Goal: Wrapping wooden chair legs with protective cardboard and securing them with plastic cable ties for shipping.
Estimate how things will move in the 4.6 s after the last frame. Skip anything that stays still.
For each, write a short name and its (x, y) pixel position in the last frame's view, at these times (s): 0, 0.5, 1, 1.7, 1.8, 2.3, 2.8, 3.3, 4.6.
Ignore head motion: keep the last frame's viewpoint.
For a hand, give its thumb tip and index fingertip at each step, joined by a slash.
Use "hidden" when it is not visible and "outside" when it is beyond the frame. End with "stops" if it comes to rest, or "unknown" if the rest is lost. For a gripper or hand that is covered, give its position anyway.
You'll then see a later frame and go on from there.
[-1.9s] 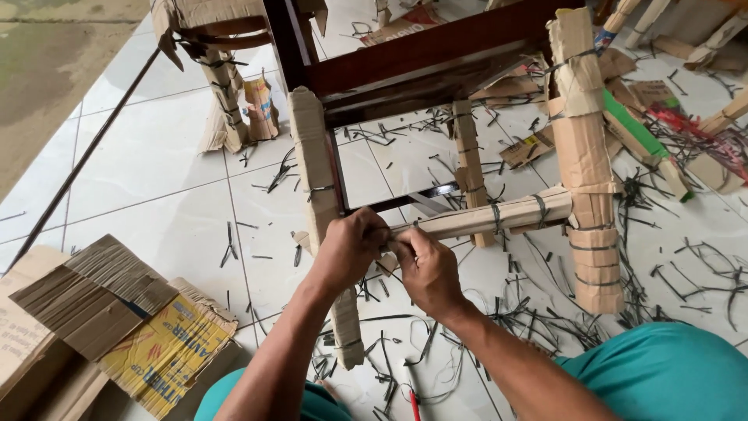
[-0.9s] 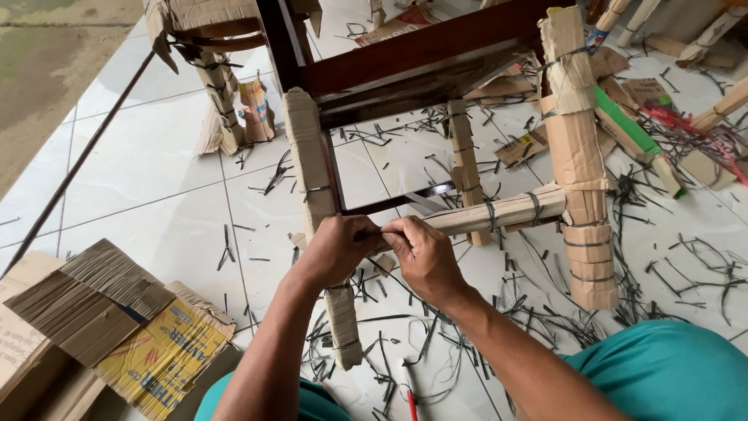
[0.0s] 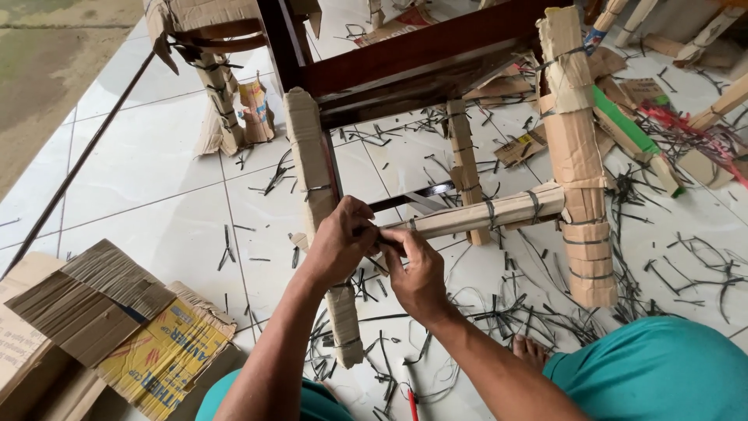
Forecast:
left hand: (375, 232)/(373, 218) (369, 242)/(374, 220) (370, 235)/(369, 218) (372, 247)/(376, 213) (372, 246)/(374, 211) (371, 243)/(370, 209) (373, 246)/(371, 211) (375, 244)/(371, 213) (374, 248)/(372, 249)

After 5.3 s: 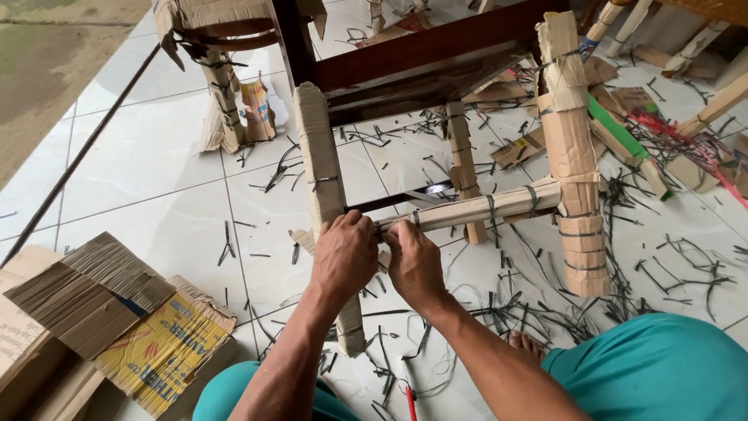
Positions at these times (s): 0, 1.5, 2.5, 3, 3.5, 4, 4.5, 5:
left hand: (370, 238)/(368, 240) (289, 190)/(257, 193) (347, 217)/(308, 211) (346, 206)/(310, 214) (345, 201)/(315, 209) (347, 191)/(316, 203) (351, 193)/(316, 201) (343, 193)/(312, 192)
right hand: (384, 233)/(388, 241) (491, 182)/(496, 159) (547, 218)/(564, 199) (549, 216)/(566, 199) (545, 217)/(565, 203) (548, 218)/(568, 205) (549, 218)/(569, 203) (543, 220)/(566, 205)

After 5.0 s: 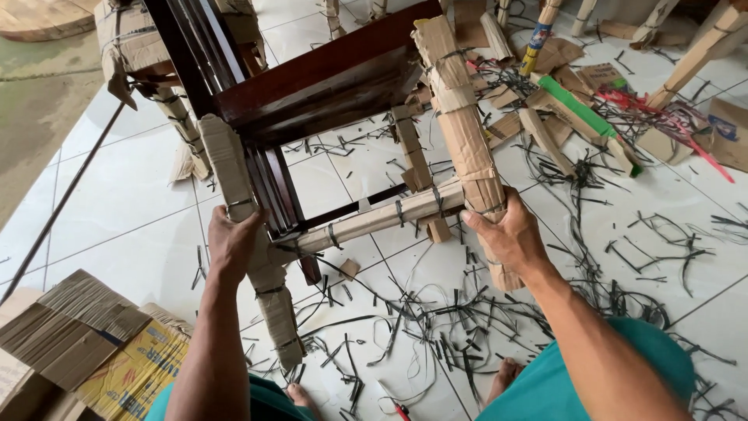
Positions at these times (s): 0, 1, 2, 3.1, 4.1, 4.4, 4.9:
dark wooden chair with cardboard-wrapped legs: (327, 112) (340, 152) (263, 175) (304, 148) (331, 139) (332, 140) (324, 138)
left hand: (269, 211)/(244, 213) (287, 288)/(262, 283) (248, 327)/(221, 331) (238, 288)/(219, 280) (258, 273)/(241, 270) (260, 269)/(228, 260) (268, 287)/(229, 286)
right hand: (459, 217)/(488, 199) (503, 265)/(527, 245) (474, 231)/(480, 202) (488, 267)/(503, 237) (509, 275)/(528, 243) (509, 269)/(528, 237) (518, 235)/(490, 242)

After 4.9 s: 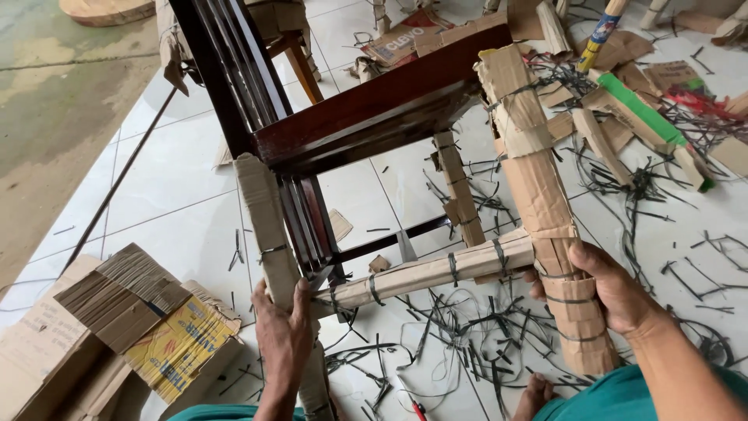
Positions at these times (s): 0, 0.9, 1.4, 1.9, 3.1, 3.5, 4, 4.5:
dark wooden chair with cardboard-wrapped legs: (368, 134) (319, 155) (323, 160) (309, 166) (271, 157) (253, 158) (284, 152) (326, 161)
left hand: (304, 281)/(266, 275) (200, 290)/(164, 280) (301, 245)/(262, 209) (256, 301)/(234, 265) (107, 267)/(121, 244) (99, 291)/(80, 285) (176, 304)/(165, 296) (227, 302)/(213, 297)
right hand: (570, 250)/(535, 254) (386, 414)/(370, 382) (439, 217)/(453, 199) (442, 220)/(450, 219) (425, 231)/(432, 235) (410, 232)/(424, 237) (455, 188)/(452, 179) (509, 184)/(504, 175)

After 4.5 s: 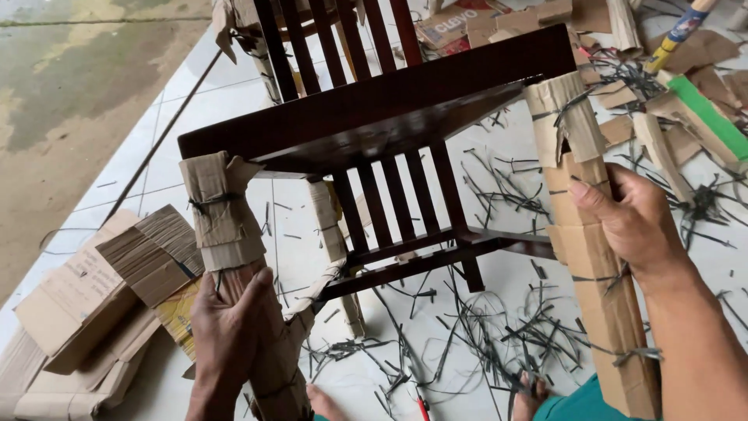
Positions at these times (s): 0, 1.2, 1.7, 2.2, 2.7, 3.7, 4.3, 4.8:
dark wooden chair with cardboard-wrapped legs: (380, 140) (301, 160) (329, 165) (320, 158) (325, 185) (294, 196) (282, 194) (273, 189)
left hand: (267, 274)/(252, 267) (137, 291)/(133, 295) (260, 213)/(252, 218) (274, 246)/(242, 232) (234, 336)/(226, 293) (137, 311)/(169, 289) (140, 293)/(165, 282) (132, 274)/(154, 260)
right hand: (576, 186)/(569, 175) (425, 322)/(386, 277) (244, 376)/(269, 287) (410, 195)/(420, 180) (425, 224)/(439, 235) (419, 200)/(466, 180) (403, 197)/(452, 177) (396, 185)/(438, 174)

